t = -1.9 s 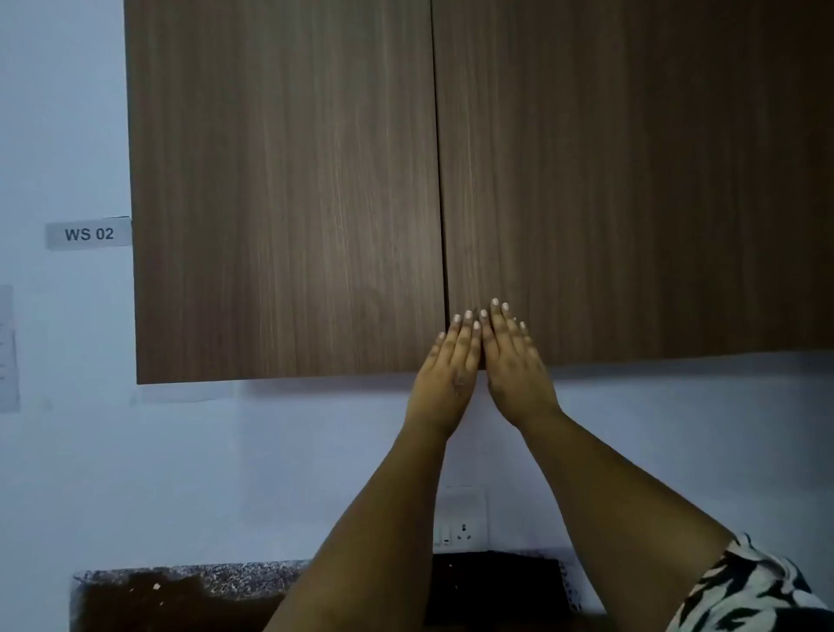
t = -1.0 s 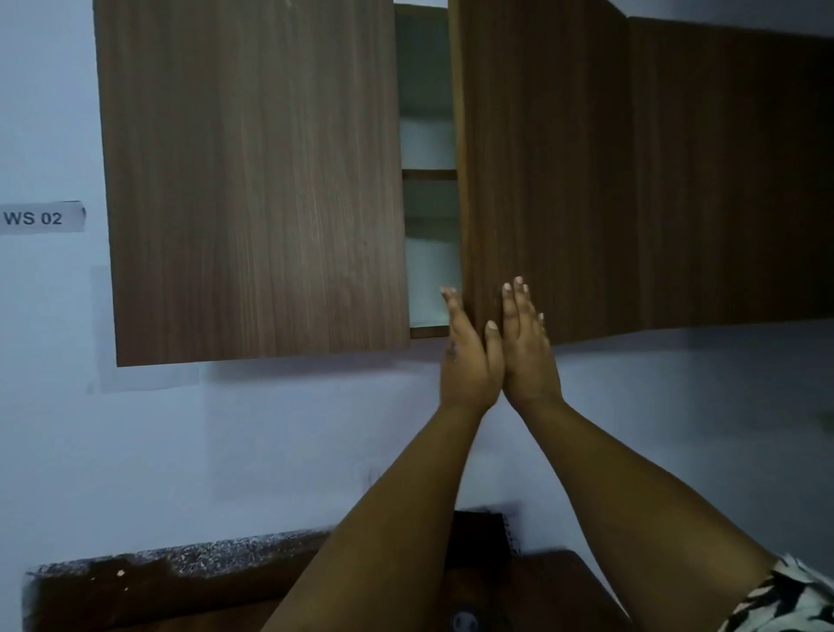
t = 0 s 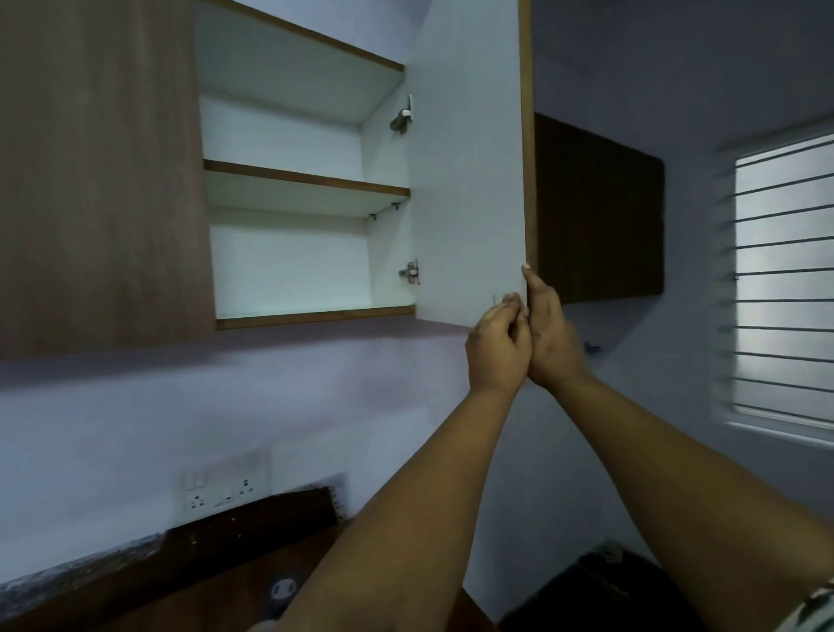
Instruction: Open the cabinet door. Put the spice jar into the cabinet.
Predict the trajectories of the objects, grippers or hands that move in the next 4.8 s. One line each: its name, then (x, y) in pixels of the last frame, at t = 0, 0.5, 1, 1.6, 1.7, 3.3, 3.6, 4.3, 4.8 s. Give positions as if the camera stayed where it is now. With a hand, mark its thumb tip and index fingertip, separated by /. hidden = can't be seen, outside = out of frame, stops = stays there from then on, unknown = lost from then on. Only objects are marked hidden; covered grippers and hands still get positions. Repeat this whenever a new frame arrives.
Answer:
wooden cabinet door with white inside: (469, 156) (494, 159) (466, 187) stops
wooden cabinet door with white inside: (102, 169) (102, 169) (102, 169) (102, 169) outside outside outside outside outside
left hand: (519, 311)/(518, 297) (604, 332)/(597, 303) (488, 299)/(461, 267) (181, 346)/(174, 293) (154, 345)/(154, 294) unknown
right hand: (516, 304)/(526, 264) (593, 322)/(600, 286) (492, 296)/(500, 272) (229, 324)/(239, 295) (203, 323)/(218, 292) outside unknown

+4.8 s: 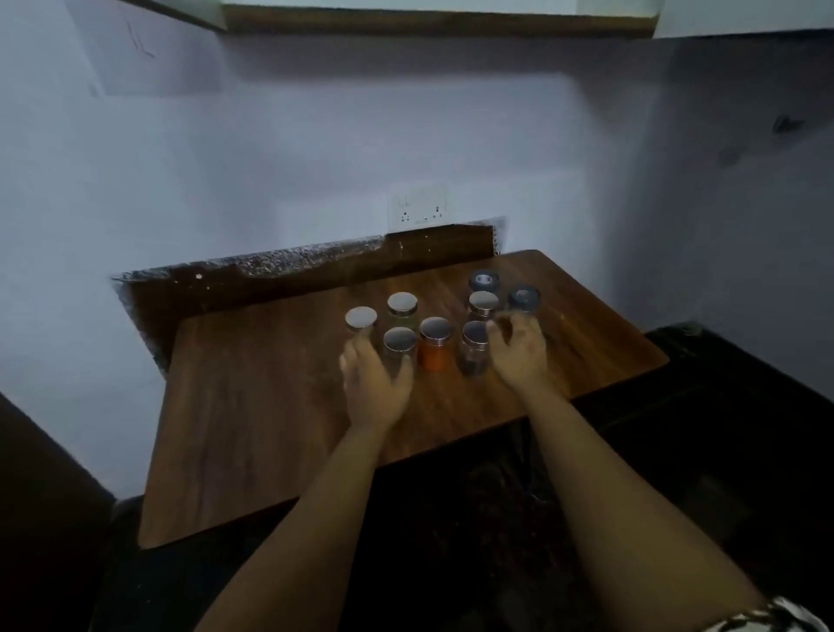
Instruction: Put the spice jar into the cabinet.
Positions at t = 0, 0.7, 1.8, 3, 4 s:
labeled glass jar of brown spice with silver lid: (400, 352) (400, 352) (363, 257) (373, 221) (381, 208)
left hand: (406, 353)/(370, 327) (417, 355)/(390, 343) (385, 257)/(350, 249) (391, 221)/(366, 224) (390, 229)/(354, 189)
right hand: (492, 321)/(498, 317) (427, 358)/(429, 324) (355, 236)/(356, 226) (364, 190)/(375, 196) (373, 174)/(369, 172)

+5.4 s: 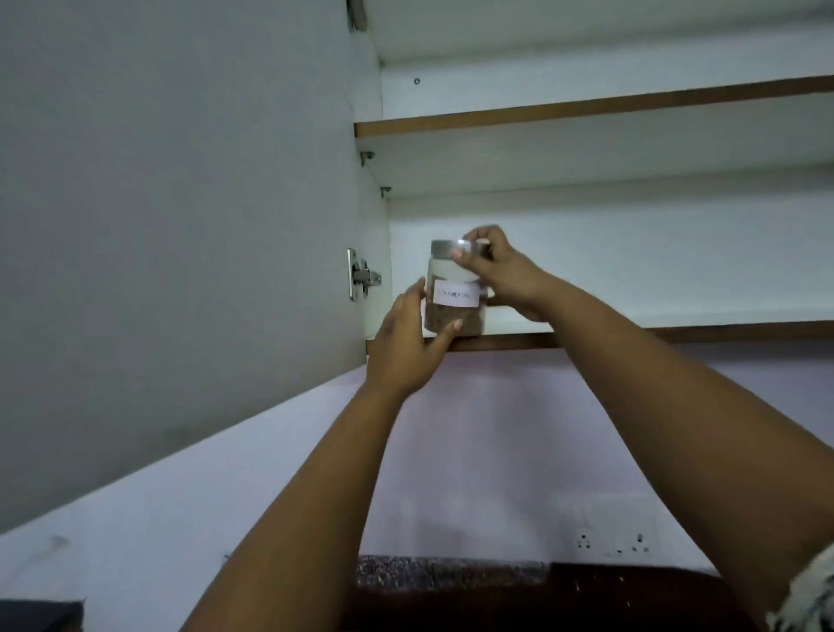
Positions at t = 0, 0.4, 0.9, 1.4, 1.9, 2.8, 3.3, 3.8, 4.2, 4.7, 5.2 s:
labeled glass jar of brown spice with silver lid: (456, 289) (424, 296) (401, 299) stops
labeled glass jar of brown spice with silver lid: outside outside outside outside outside outside outside outside outside (694, 622) (732, 631)
left hand: (456, 319)/(429, 287) (425, 340)/(414, 345) (426, 341)/(414, 341) (425, 343)/(413, 345) (428, 383)/(416, 353) outside outside outside outside/(572, 605) outside/(629, 575) outside/(651, 577)
right hand: (452, 248)/(462, 243) (420, 270)/(424, 268) (398, 273)/(401, 267) (411, 277)/(428, 235) (482, 376)/(492, 332) outside outside (535, 619)/(551, 615) (596, 587)/(590, 581) (659, 561)/(629, 558) (684, 563)/(655, 552)

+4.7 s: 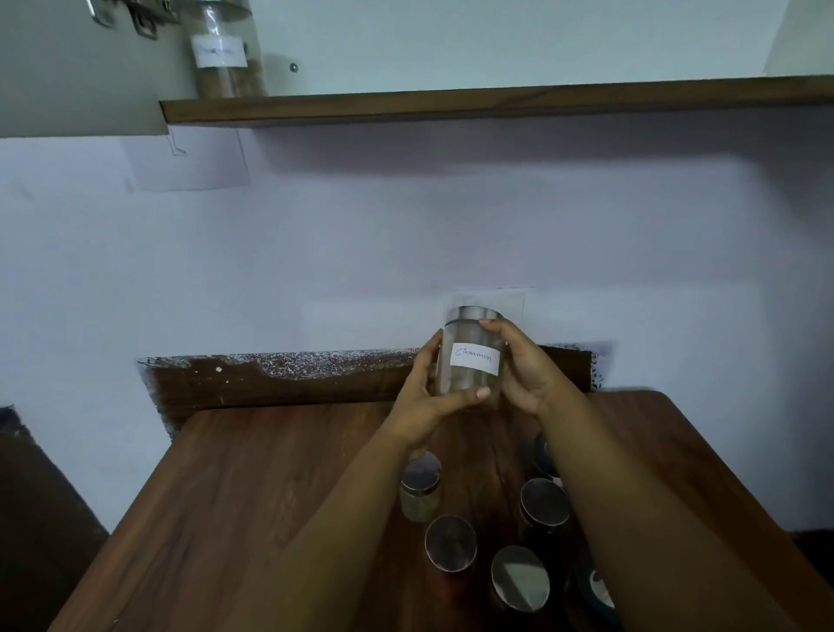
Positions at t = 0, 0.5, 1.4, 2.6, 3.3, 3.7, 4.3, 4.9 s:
labeled glass jar of brown spice with silver lid: (472, 357) (498, 360) outside (293, 50) (294, 51) (297, 63) stops
left hand: (489, 399)/(454, 337) (507, 414)/(469, 336) (432, 81)/outside (285, 99)/(257, 116) (288, 101)/(256, 115) (288, 108)/(256, 117) (403, 288)/(366, 237) (414, 566)/(366, 540)
right hand: (477, 324)/(463, 327) (493, 323)/(483, 321) (375, 63)/outside (272, 91)/(334, 1) (271, 95)/outside (278, 75)/(348, 37) (400, 288)/(414, 236) (474, 503)/(478, 496)

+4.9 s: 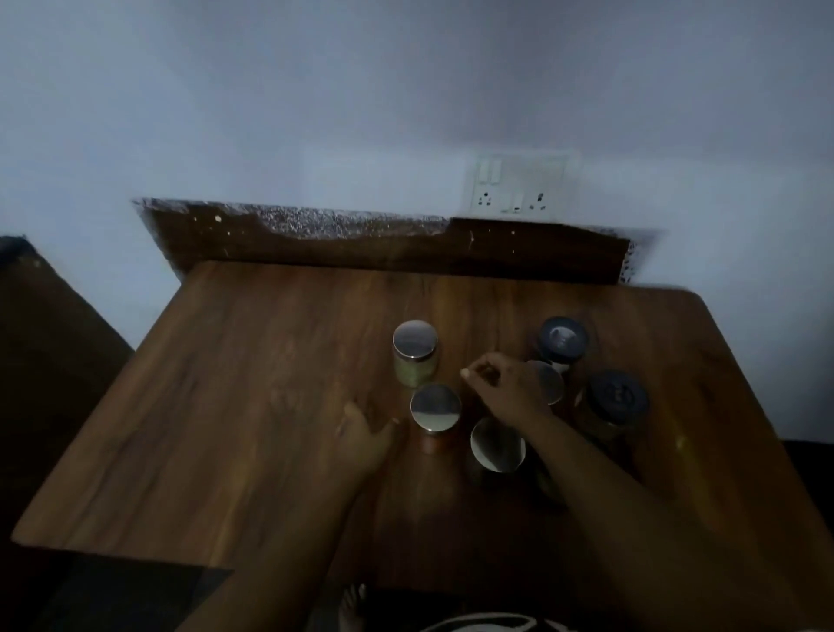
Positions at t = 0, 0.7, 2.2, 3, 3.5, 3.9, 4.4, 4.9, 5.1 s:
glass jar of red chilli powder: (435, 418) (395, 396) (302, 309) (316, 291) (316, 295) (325, 292) (357, 221) outside hidden
left hand: (397, 421)/(355, 393) (411, 449)/(363, 383) (317, 354)/(299, 294) (290, 326)/(312, 290) (312, 355)/(314, 282) (307, 353)/(324, 286) (349, 282)/(335, 207) outside outside
right hand: (463, 374)/(470, 369) (384, 356)/(407, 340) (284, 245)/(322, 259) (309, 232)/(324, 242) (297, 222)/(314, 243) (313, 224)/(326, 240) (336, 127)/(382, 154) unknown

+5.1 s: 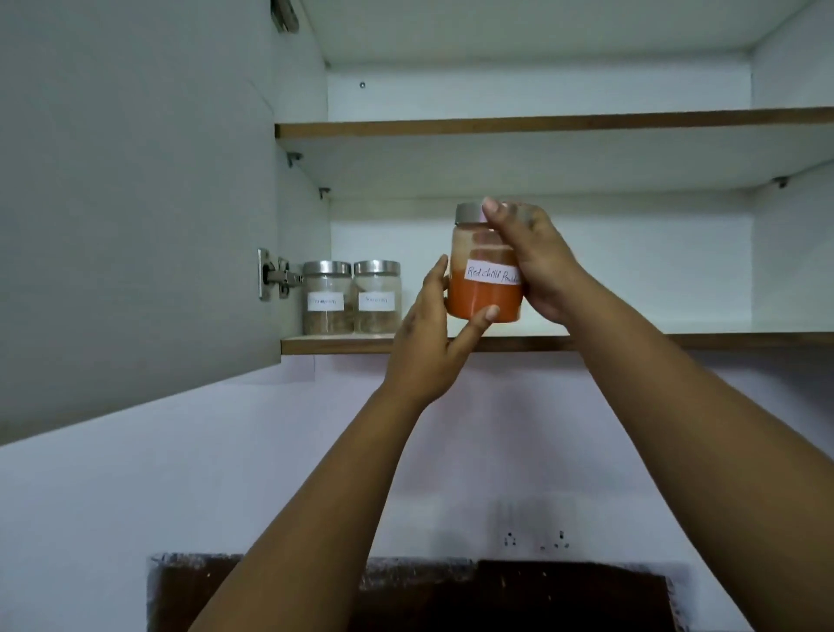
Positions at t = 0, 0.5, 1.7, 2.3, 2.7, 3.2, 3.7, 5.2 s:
glass jar of red chilli powder: (487, 263) (439, 298) (431, 298) (427, 299) (428, 299) (428, 299) hidden hidden
left hand: (496, 308)/(447, 256) (387, 327)/(384, 336) (388, 330)/(383, 338) (388, 330)/(383, 340) (390, 336)/(382, 342) (391, 359)/(383, 353) outside outside
right hand: (472, 208)/(486, 222) (425, 267)/(447, 273) (435, 272)/(447, 283) (432, 273)/(445, 281) (451, 266)/(466, 279) (455, 341)/(471, 322) outside outside

